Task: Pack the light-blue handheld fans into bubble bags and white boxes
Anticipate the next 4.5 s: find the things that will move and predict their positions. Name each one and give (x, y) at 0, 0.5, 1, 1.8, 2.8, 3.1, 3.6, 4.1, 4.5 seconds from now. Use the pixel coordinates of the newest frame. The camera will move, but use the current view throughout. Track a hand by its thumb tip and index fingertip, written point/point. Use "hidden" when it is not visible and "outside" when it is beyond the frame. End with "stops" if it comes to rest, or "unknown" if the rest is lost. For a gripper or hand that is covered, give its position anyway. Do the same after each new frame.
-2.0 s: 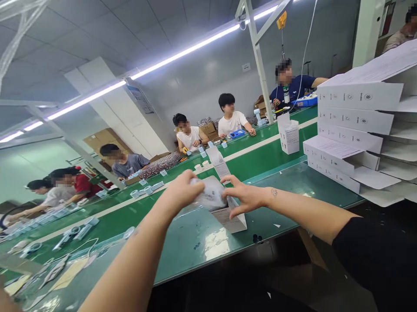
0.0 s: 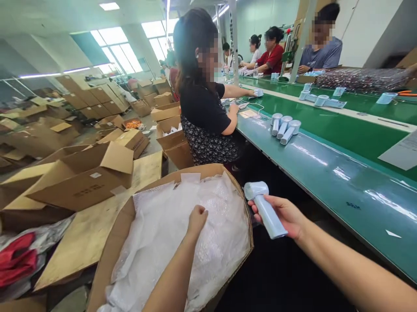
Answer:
light-blue handheld fan: (265, 208) (250, 231) (252, 221) (234, 238) (240, 240) (246, 236) (248, 240) (250, 241) (249, 233)
bubble bag: hidden hidden hidden (211, 202) (224, 199) (222, 201) (217, 210) (220, 213) (224, 211)
left hand: (213, 208)/(211, 210) (222, 214)/(223, 217) (205, 207)/(205, 206) (217, 223)/(219, 225) (226, 212)/(224, 203) (227, 213)/(225, 214) (224, 228)/(227, 229) (232, 234)/(236, 233) (233, 234)/(239, 229)
right hand: (262, 198)/(253, 200) (248, 221)/(242, 223) (252, 210)/(244, 212) (232, 233)/(226, 227) (235, 231)/(240, 224) (241, 226)/(246, 223) (243, 227)/(249, 223) (240, 230)/(248, 220) (242, 219)/(249, 218)

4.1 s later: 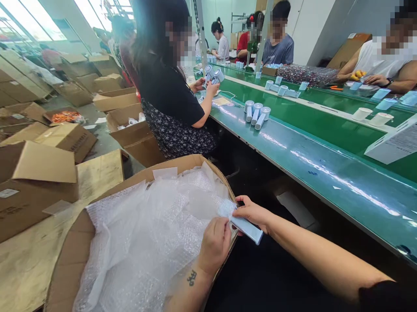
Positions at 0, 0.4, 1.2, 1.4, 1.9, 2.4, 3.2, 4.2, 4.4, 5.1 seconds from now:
light-blue handheld fan: (240, 222) (239, 215) (224, 208) (228, 191) (343, 153) (368, 170) hidden (370, 188) stops
bubble bag: (207, 204) (211, 200) (217, 215) (225, 196) (343, 153) (368, 170) hidden (370, 188) stops
light-blue handheld fan: (262, 118) (262, 118) (262, 118) (262, 118) (262, 118) (275, 121) (236, 220) (243, 224) (242, 226) (240, 240)
left hand: (222, 220)/(225, 219) (223, 220)/(228, 214) (207, 206)/(207, 205) (206, 186)/(206, 185) (265, 121)/(263, 129) (273, 129)/(273, 140) (186, 210)/(190, 212) (211, 240)/(213, 235) (210, 237)/(213, 241) (210, 229)/(215, 230)
right hand: (229, 214)/(235, 204) (229, 204)/(235, 202) (233, 201)/(235, 203) (234, 182)/(236, 191) (329, 154)/(332, 150) (351, 150)/(350, 149) (227, 208)/(224, 211) (236, 210)/(230, 219) (236, 211)/(230, 221) (229, 229)/(230, 222)

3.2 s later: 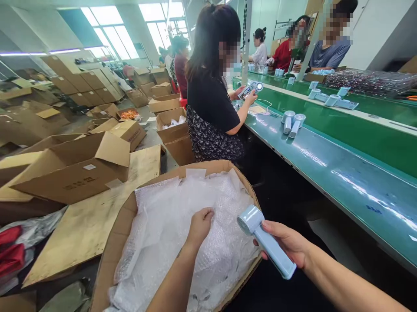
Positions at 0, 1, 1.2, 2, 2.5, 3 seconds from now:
light-blue handheld fan: (266, 240) (273, 247) (272, 249) (268, 264) (267, 263) (269, 256)
left hand: (213, 213)/(216, 216) (232, 251)/(234, 246) (232, 248)/(234, 253) (239, 242)/(243, 244) (235, 245)/(239, 249) (239, 239)/(241, 238)
right hand: (259, 225)/(254, 227) (267, 229)/(259, 237) (268, 230)/(258, 239) (259, 249)/(257, 240) (260, 243)/(264, 243) (264, 238)/(263, 236)

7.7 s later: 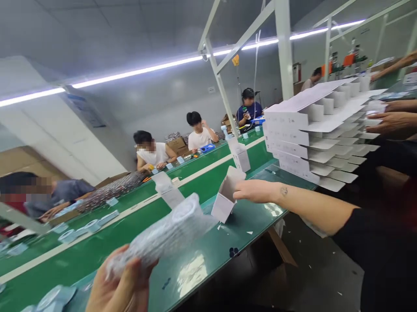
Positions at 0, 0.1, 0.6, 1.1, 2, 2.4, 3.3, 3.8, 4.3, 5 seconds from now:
light-blue handheld fan: (163, 234) (170, 212) (168, 210) (192, 205) (176, 221) (166, 227) (149, 241) (134, 211) hidden hidden
bubble bag: (163, 234) (170, 212) (168, 210) (192, 205) (176, 221) (166, 227) (148, 239) (133, 210) hidden hidden
white box: (227, 195) (214, 203) (190, 230) (187, 232) (166, 248) (169, 250) (148, 256) (136, 221) (140, 235) (140, 235)
left hand: (141, 254)/(132, 247) (149, 229)/(136, 224) (158, 213)/(165, 207) (187, 211)/(188, 202) (181, 233)/(174, 212) (169, 237)/(164, 205) (120, 274)/(118, 254) outside unknown
right hand: (247, 195)/(241, 203) (229, 202)/(229, 207) (189, 234)/(182, 222) (192, 226)/(188, 199) (177, 218)/(178, 215) (169, 232)/(166, 230) (163, 258)/(156, 240) (137, 229)/(143, 214) outside unknown

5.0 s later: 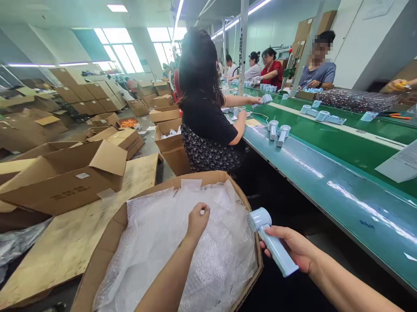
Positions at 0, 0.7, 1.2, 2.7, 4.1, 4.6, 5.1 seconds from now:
light-blue handheld fan: (272, 240) (251, 254) (256, 249) (256, 267) hidden hidden outside
bubble bag: hidden hidden hidden (232, 224) hidden hidden outside
left hand: (206, 209)/(208, 212) (221, 253)/(219, 256) (229, 256)/(224, 253) (240, 244)/(245, 241) unknown
right hand: (261, 231)/(259, 233) (246, 242)/(247, 241) (252, 238)/(248, 241) (242, 251)/(248, 245) unknown

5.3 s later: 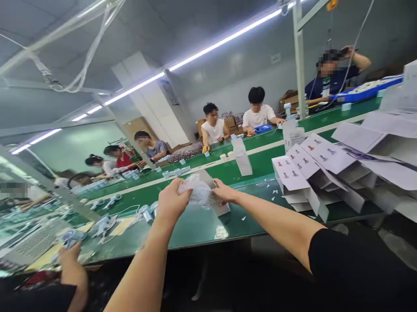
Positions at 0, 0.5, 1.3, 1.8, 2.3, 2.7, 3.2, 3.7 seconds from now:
light-blue handheld fan: (195, 190) (191, 183) (191, 192) (188, 189) (209, 187) (211, 198) (224, 158) hidden
bubble bag: (195, 190) (191, 183) (191, 192) (187, 189) (209, 186) (211, 198) (223, 157) hidden
white box: (216, 196) (217, 205) (213, 209) (216, 205) (215, 206) (210, 199) (223, 163) (220, 164)
light-blue handheld fan: (158, 214) (158, 214) (158, 214) (158, 214) (158, 214) (158, 214) (158, 212) (168, 215)
left hand: (191, 189)/(188, 186) (186, 182)/(182, 179) (177, 196)/(182, 194) (175, 195)/(178, 190) (204, 187)/(213, 183) (218, 214)/(211, 206) (160, 215)/(158, 221) (168, 221)/(175, 223)
right hand: (213, 192)/(214, 182) (210, 195)/(205, 187) (210, 214)/(204, 192) (214, 213)/(212, 188) (212, 216)/(209, 192) (214, 218)/(208, 186) (222, 168)/(226, 154) (199, 179)/(205, 178)

